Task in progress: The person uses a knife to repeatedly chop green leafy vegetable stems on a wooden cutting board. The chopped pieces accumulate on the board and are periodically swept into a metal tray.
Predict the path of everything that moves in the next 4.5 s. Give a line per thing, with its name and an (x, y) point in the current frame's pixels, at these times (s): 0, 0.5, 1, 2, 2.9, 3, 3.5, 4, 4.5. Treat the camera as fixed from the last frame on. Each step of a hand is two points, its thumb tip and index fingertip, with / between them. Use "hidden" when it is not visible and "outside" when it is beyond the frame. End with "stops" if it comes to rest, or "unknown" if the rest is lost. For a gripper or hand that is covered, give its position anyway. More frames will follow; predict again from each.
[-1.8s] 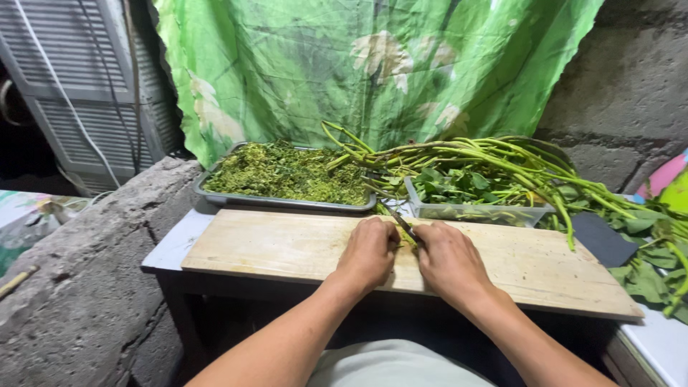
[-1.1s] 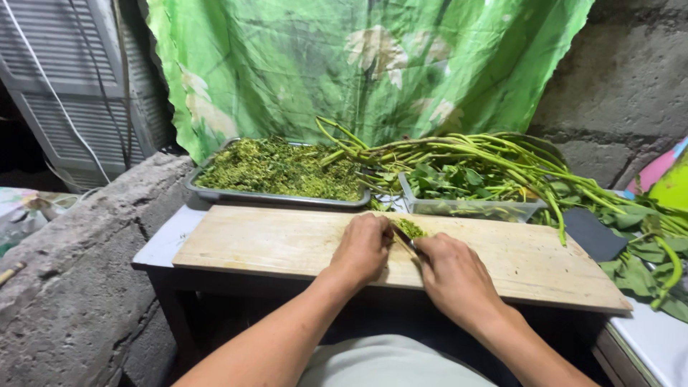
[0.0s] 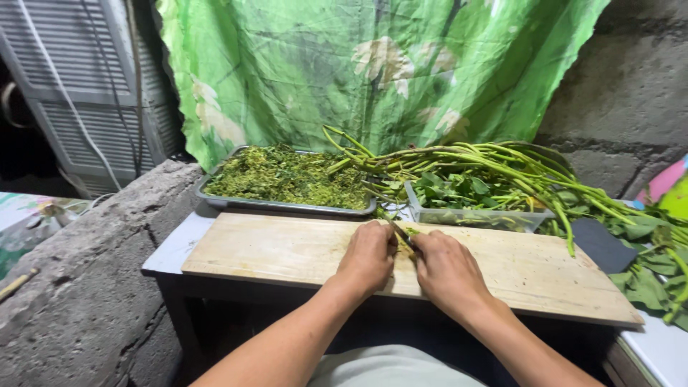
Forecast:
small kitchen knife: (403, 235) (397, 235) (400, 242) (413, 253) (411, 252) (403, 241) (409, 252) (414, 256) (411, 250)
right hand: (418, 253)/(412, 241) (409, 251)/(406, 243) (412, 257)/(408, 251) (431, 272)/(424, 262) (428, 274)/(421, 259) (414, 255)/(411, 248) (426, 272)/(422, 266) (434, 280)/(427, 265) (431, 270)/(425, 257)

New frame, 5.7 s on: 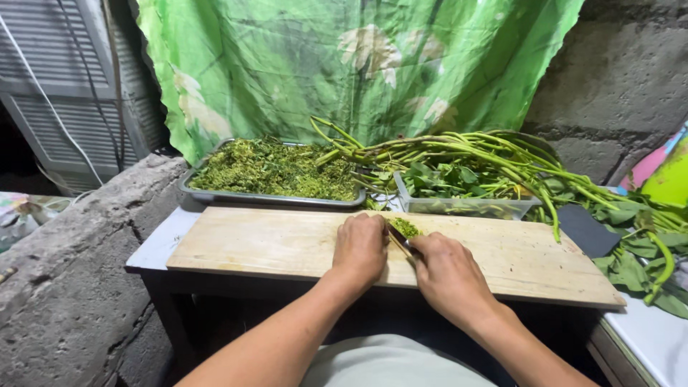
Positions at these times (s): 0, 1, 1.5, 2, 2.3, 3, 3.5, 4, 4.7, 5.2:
small kitchen knife: (402, 240) (391, 228) (389, 233) (402, 243) (400, 243) (401, 242) (396, 233) (390, 225) (398, 239) (396, 223)
right hand: (420, 257)/(415, 246) (403, 242)/(399, 236) (399, 245)/(398, 239) (419, 262)/(413, 251) (417, 262)/(411, 249) (421, 263)/(413, 252) (416, 254)/(413, 241) (400, 239)/(399, 232) (417, 257)/(413, 246) (410, 240)/(409, 233)

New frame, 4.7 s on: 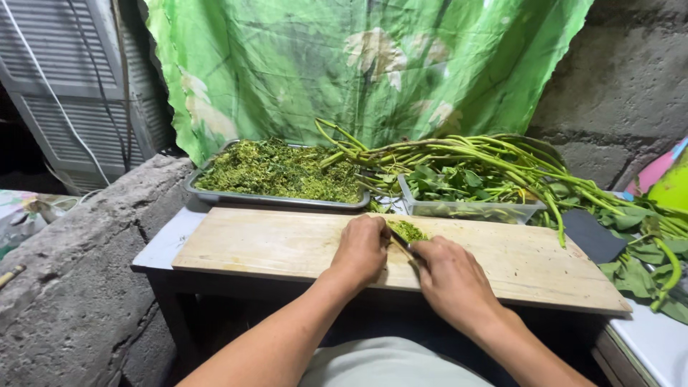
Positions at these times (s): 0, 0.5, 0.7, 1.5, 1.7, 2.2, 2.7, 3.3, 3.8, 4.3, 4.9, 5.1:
small kitchen knife: (402, 243) (400, 227) (408, 244) (402, 245) (392, 234) (399, 240) (389, 228) (390, 226) (389, 233) (393, 241) (391, 242) (386, 228)
right hand: (421, 262)/(417, 250) (414, 245)/(413, 238) (426, 265)/(421, 252) (419, 265)/(415, 255) (403, 250)/(400, 244) (416, 265)/(412, 254) (400, 242)/(400, 240) (402, 242)/(400, 234) (402, 247)/(400, 241) (411, 262)/(406, 252) (408, 262)/(404, 256) (403, 244)/(399, 239)

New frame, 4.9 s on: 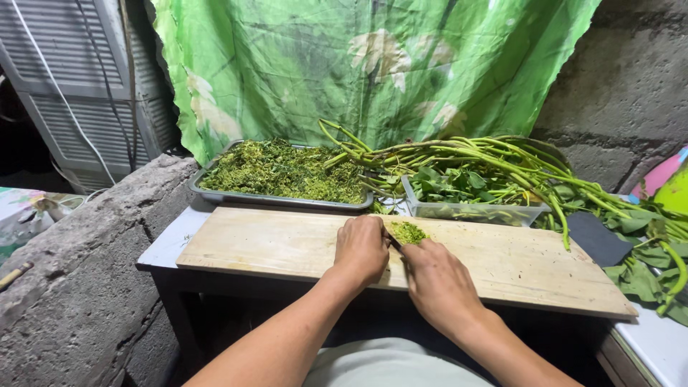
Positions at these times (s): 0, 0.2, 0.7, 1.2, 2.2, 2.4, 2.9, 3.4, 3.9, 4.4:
small kitchen knife: (394, 243) (389, 229) (405, 245) (393, 236) (403, 247) (393, 237) (400, 246) (401, 246) (406, 236) (398, 241)
right hand: (411, 263)/(407, 257) (406, 245)/(402, 240) (420, 265)/(416, 254) (405, 251)/(405, 249) (419, 267)/(415, 258) (403, 250)/(401, 242) (415, 265)/(413, 259) (418, 264)/(415, 254) (426, 252)/(420, 240) (412, 258)/(409, 253)

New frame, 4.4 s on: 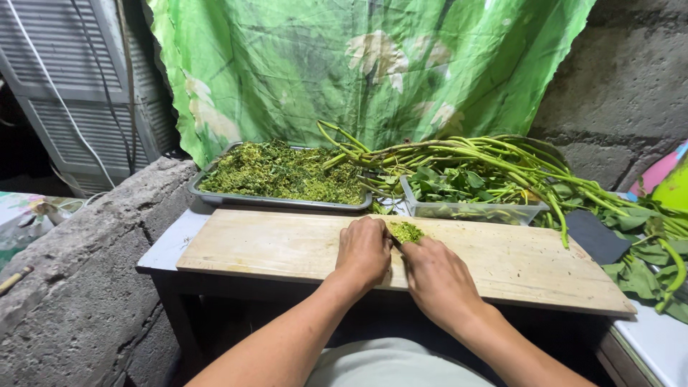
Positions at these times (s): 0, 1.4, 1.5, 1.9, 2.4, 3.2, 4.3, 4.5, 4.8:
right hand: (409, 260)/(407, 254) (413, 243)/(410, 240) (419, 253)/(417, 243) (407, 255)/(406, 250) (411, 262)/(409, 256) (403, 250)/(399, 243) (401, 253)/(398, 245) (406, 248)/(405, 238) (409, 266)/(402, 249)

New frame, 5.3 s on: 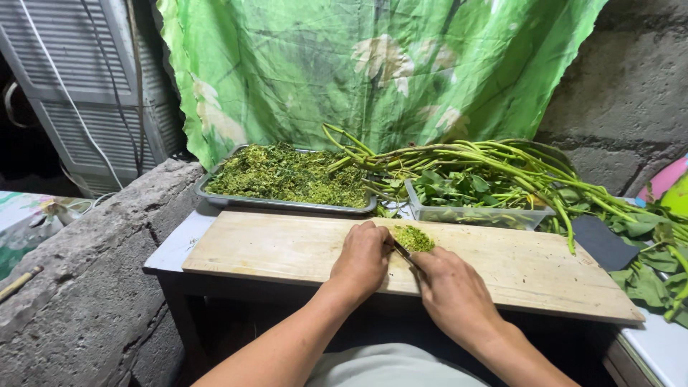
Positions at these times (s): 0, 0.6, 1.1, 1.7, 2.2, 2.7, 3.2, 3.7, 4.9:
small kitchen knife: (404, 253) (405, 253) (397, 245) (400, 246) (394, 235) (391, 236) (395, 247) stops
right hand: (419, 272)/(414, 262) (422, 272)/(417, 257) (413, 263)/(412, 254) (415, 262)/(414, 253) (407, 250)/(406, 245) (405, 250)/(404, 247) (408, 265)/(402, 251) (414, 273)/(412, 266) (417, 272)/(412, 260)

